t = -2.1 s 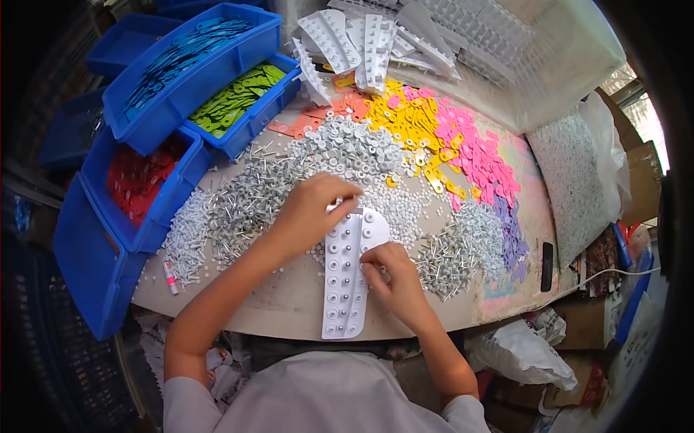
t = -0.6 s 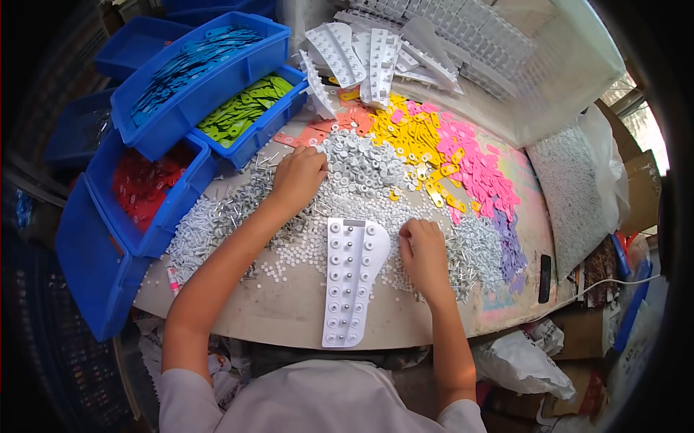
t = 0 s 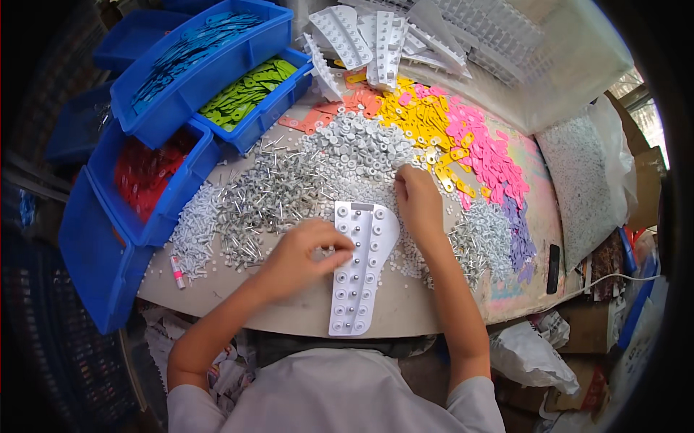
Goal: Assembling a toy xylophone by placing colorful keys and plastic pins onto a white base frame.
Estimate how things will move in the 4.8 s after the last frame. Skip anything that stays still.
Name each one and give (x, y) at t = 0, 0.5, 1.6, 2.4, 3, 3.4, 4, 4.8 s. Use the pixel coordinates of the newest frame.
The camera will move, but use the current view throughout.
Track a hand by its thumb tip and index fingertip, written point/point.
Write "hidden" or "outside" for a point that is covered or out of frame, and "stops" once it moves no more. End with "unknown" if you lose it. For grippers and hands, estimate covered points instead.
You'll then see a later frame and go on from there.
left hand: (342, 256)/(347, 248) (344, 283)/(344, 275) (329, 255)/(335, 246) (373, 175)/(371, 168) (357, 264)/(356, 254) (344, 297)/(341, 291) (343, 300)/(337, 295) (364, 174)/(364, 171)
right hand: (400, 184)/(401, 182) (372, 284)/(373, 278) (393, 205)/(395, 199) (395, 265)/(398, 257) (367, 302)/(371, 292) (370, 302)/(370, 292) (411, 183)/(415, 179) (383, 306)/(383, 300)

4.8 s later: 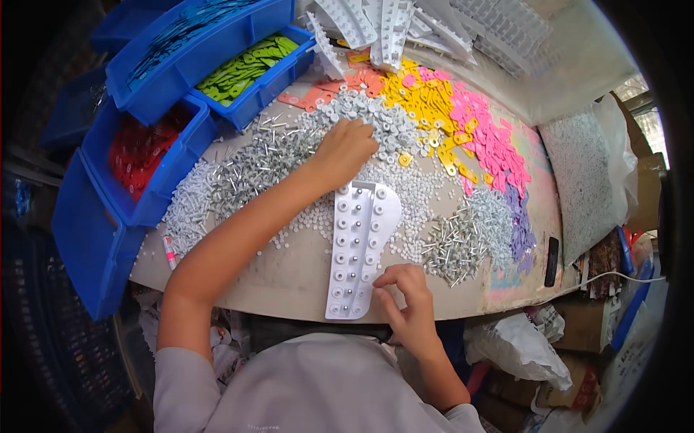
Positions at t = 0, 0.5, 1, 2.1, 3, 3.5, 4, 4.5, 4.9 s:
white xylophone base frame: (357, 251) (357, 251) (357, 251) (357, 251) (357, 251) (357, 251) (359, 247) (368, 241) (362, 230)
left hand: (367, 155)/(368, 152) (373, 154)/(370, 151) (376, 151)/(374, 147) (335, 300)/(338, 293) (354, 150)/(351, 144) (362, 171)/(360, 164) (343, 311)/(344, 307) (346, 311)/(345, 303) (351, 311)/(348, 305)
right hand: (383, 290)/(383, 284) (365, 295)/(367, 289) (361, 295)/(366, 291) (406, 253)/(410, 249) (399, 217)/(404, 211) (363, 311)/(367, 306) (360, 309)/(364, 303) (374, 303)/(375, 300) (322, 272)/(316, 263)

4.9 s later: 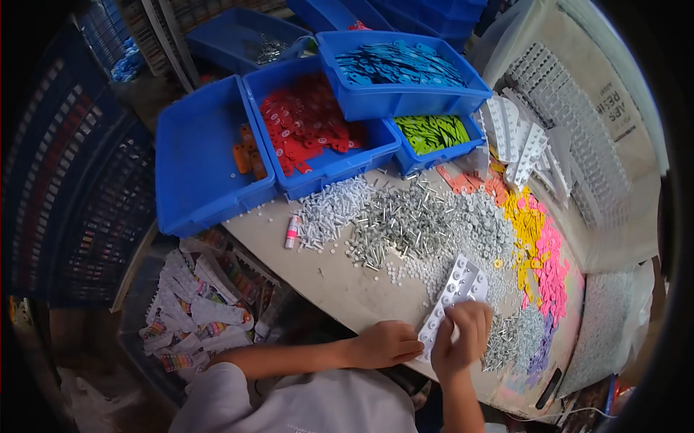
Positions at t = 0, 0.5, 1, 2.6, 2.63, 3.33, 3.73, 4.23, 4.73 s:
white xylophone base frame: (452, 298) (437, 316) stops
orange xylophone key: hidden hidden hidden (337, 243) (347, 248) (418, 272) (427, 277) (441, 269) (470, 268)
red xylophone key: hidden hidden hidden (423, 231) (435, 243) (474, 289) (471, 283) (455, 279) (457, 279)
left hand: (414, 355)/(414, 349) (378, 300)/(384, 287) (301, 256)/(302, 250) (327, 256)/(336, 239) (335, 262)/(344, 246) (396, 268)/(395, 269) (406, 273)/(407, 273) (421, 264)/(419, 267) (456, 258)/(453, 254)
right hand: (440, 312)/(444, 304) (336, 147)/(347, 140) (320, 159)/(325, 124) (438, 222)/(434, 228) (446, 242)/(443, 242) (476, 292)/(475, 284) (467, 288)/(473, 278) (453, 280)/(458, 279) (450, 279)/(486, 261)

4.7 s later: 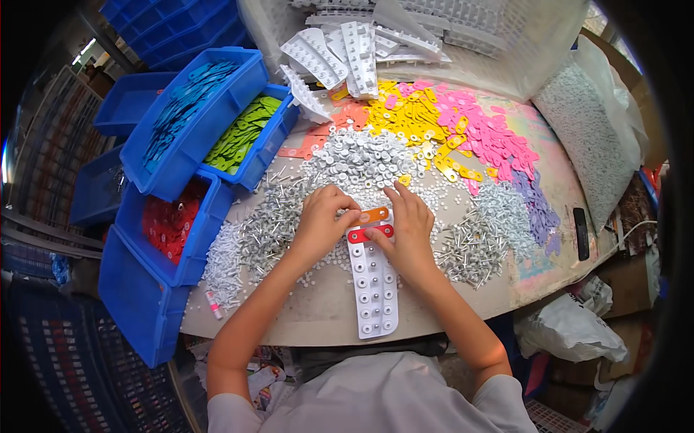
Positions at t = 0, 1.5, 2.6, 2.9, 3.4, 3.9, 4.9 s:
blue xylophone key: hidden hidden hidden (147, 122) (264, 184) (334, 243) (374, 249)
green xylophone key: hidden hidden (260, 121) (321, 168) (433, 214) (372, 268) (374, 265)
left hand: (356, 213)/(352, 211) (193, 151)/(197, 151) (177, 120)/(175, 118) (161, 119)/(159, 119) (254, 183)/(259, 174) (326, 243)/(327, 240) (361, 226)/(355, 195)
right hand: (370, 234)/(389, 191) (252, 175)/(251, 163) (261, 130)/(265, 127) (339, 157)/(332, 160) (431, 220)/(430, 218) (378, 268)/(381, 262) (373, 264)/(392, 225)

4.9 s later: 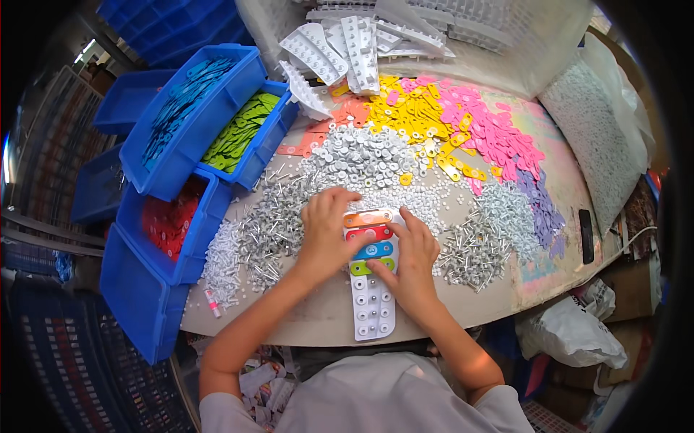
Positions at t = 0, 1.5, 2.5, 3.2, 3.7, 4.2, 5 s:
salmon xylophone key: hidden (322, 253) (376, 282) stops
yellow xylophone key: hidden (460, 155) (435, 284) (390, 290) (372, 299) stops
left hand: (359, 226)/(353, 195) (317, 235)/(328, 237) (372, 283)/(364, 278) (368, 281)/(361, 270) (364, 298)/(345, 271) (339, 299)/(329, 283) (337, 293)/(336, 284)
right hand: (372, 265)/(392, 225) (462, 168)/(463, 169) (442, 280)/(438, 275) (407, 289)/(402, 285) (386, 293)/(396, 286) (458, 212)/(463, 211) (483, 187)/(490, 185)

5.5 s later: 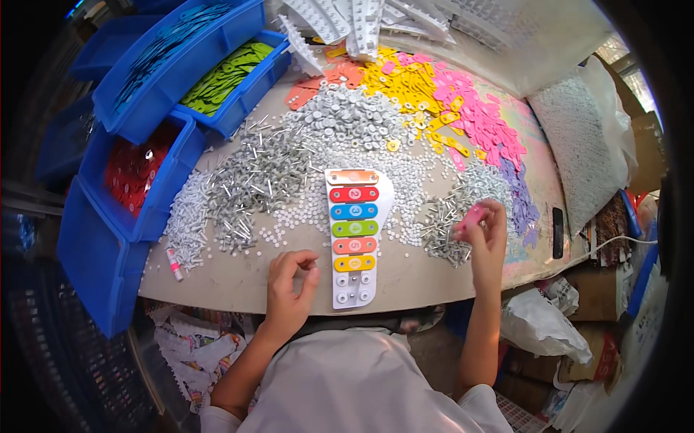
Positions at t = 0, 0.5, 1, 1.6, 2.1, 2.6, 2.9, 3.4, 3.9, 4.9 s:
pink xylophone key: (470, 221) (351, 282) stops
purple xylophone key: hidden hidden hidden (516, 208) (410, 263) (352, 298) stops
left hand: (314, 270)/(313, 258) (340, 282)/(327, 253) (315, 274)/(304, 248) (306, 264)/(304, 253) (321, 281)/(313, 260) (332, 299)/(321, 266) (324, 294)/(313, 263) (317, 275)/(317, 267) (244, 252)/(242, 248) (200, 235)/(195, 235)
right hand: (468, 219)/(469, 205) (365, 279)/(375, 278) (438, 245)/(443, 243) (511, 206)/(516, 212) (428, 262)/(424, 255) (361, 295)/(373, 287) (404, 273)/(408, 274) (500, 238)/(501, 237) (482, 239)/(483, 238) (400, 212)/(404, 209)

